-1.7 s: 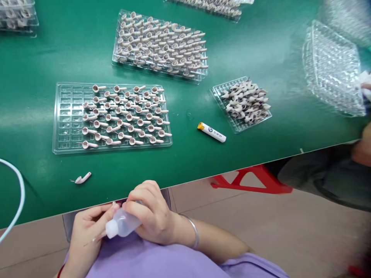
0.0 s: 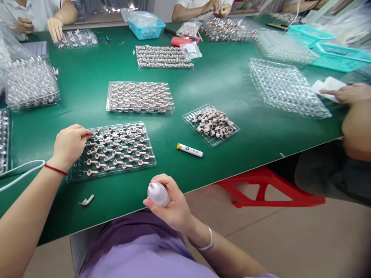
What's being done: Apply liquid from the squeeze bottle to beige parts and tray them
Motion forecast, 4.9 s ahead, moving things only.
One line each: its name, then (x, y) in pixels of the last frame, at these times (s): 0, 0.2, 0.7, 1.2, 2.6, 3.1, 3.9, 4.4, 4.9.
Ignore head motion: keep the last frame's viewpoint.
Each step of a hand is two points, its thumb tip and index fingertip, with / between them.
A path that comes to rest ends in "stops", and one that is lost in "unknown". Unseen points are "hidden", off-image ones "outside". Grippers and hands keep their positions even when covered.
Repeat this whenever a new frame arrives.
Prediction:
translucent squeeze bottle: (159, 194) (159, 194) (156, 194) (129, 212) (140, 215) (138, 216) (140, 225) (128, 242) (126, 243)
beige earbud shell: (93, 134) (95, 132) (103, 134) stops
beige earbud shell: (88, 200) (88, 200) (88, 200) (111, 222) (105, 205) (105, 205) (111, 227) (115, 225) (116, 224)
left hand: (89, 134)/(93, 136) (89, 134)/(93, 136) (96, 208)/(89, 203) (114, 223)/(117, 239) (102, 212)/(103, 203) (102, 212)/(104, 204) (110, 233)/(114, 226) (120, 226)/(123, 231) (120, 226)/(123, 228)
right hand: (145, 201)/(152, 187) (145, 201)/(151, 187) (144, 202)/(146, 184) (122, 226)/(120, 198) (138, 224)/(133, 204) (137, 224)/(131, 204) (135, 229)/(130, 211) (127, 229)/(120, 226) (127, 230)/(120, 227)

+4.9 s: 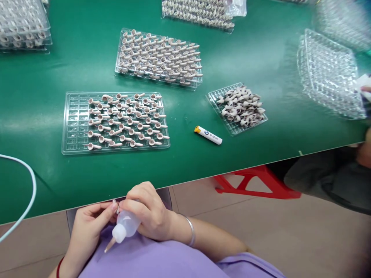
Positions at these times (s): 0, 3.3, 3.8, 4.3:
translucent squeeze bottle: (126, 224) hidden hidden (212, 137)
beige earbud shell: (115, 203) (84, 97) (82, 91) (81, 95)
left hand: (118, 205)/(121, 206) (85, 96)/(82, 101) (84, 91)/(76, 94) (83, 99)/(79, 103)

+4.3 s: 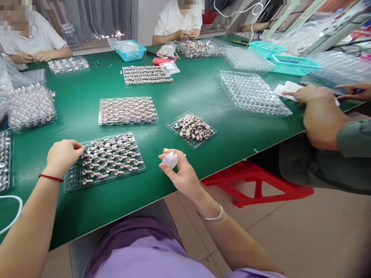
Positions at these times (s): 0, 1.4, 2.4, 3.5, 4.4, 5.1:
small clear tray heaped with beige parts: (192, 129) (192, 129) hidden (213, 151) (126, 211) (102, 200)
left hand: (84, 149)/(82, 152) (88, 141)/(88, 142) (128, 171)/(127, 173) (205, 170)/(189, 162) (109, 242)/(103, 213) (79, 224)/(78, 203)
right hand: (160, 165)/(163, 155) (220, 142)/(210, 142) unknown

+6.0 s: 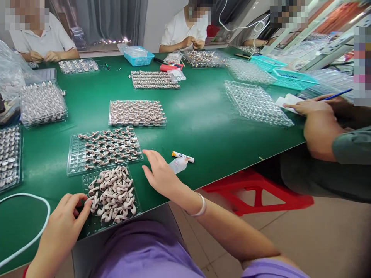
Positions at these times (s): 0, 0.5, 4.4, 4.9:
left hand: (92, 202)/(89, 202) (84, 202)/(78, 203) (107, 145)/(92, 147) unknown
right hand: (146, 167)/(139, 154) (114, 122)/(108, 122) unknown

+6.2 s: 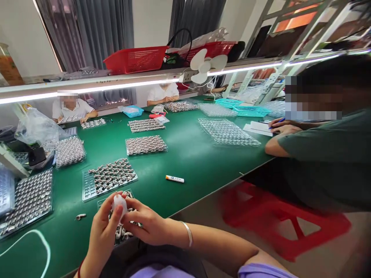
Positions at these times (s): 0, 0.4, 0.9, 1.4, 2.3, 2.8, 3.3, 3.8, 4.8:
translucent squeeze bottle: (120, 205) (133, 220) (141, 223) (143, 229) (145, 238) (139, 232) (141, 229) (142, 230) (172, 192)
white lighter with orange top: (174, 179) (174, 179) (174, 179) (174, 179) (174, 179) (174, 179) (174, 179) (174, 179) (191, 165)
left hand: (121, 205)/(122, 195) (133, 199)/(138, 195) (143, 201)/(145, 199) (148, 207)/(150, 208) (153, 215)/(153, 218) (144, 208)/(146, 212) (145, 206)/(146, 210) (146, 208)/(147, 210) (177, 180)/(175, 179)
right hand: (127, 227)/(121, 226) (146, 192)/(143, 185) (150, 196)/(147, 192) (156, 200)/(155, 201) (164, 213)/(158, 213) (169, 195)/(153, 178) (154, 199)/(147, 199) (153, 199)/(149, 203) (185, 167)/(178, 166)

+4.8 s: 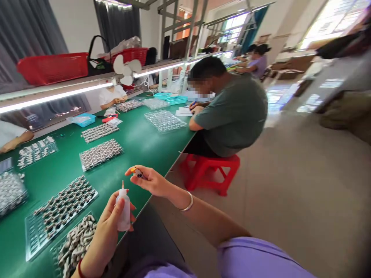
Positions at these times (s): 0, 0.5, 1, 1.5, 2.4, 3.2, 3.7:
translucent squeeze bottle: (123, 211) (126, 215) (121, 213) (127, 204) (135, 199) stops
white lighter with orange top: (137, 172) (138, 176) (133, 174) (146, 167) (150, 171) stops
left hand: (122, 196)/(126, 193) (128, 197)/(133, 197) (123, 198)/(128, 195) (134, 196)/(131, 187) (146, 192)/(140, 185) stops
right hand: (129, 178)/(127, 177) (130, 182)/(127, 186) (132, 171)/(124, 179) (141, 169)/(135, 171) (145, 162)/(145, 181) stops

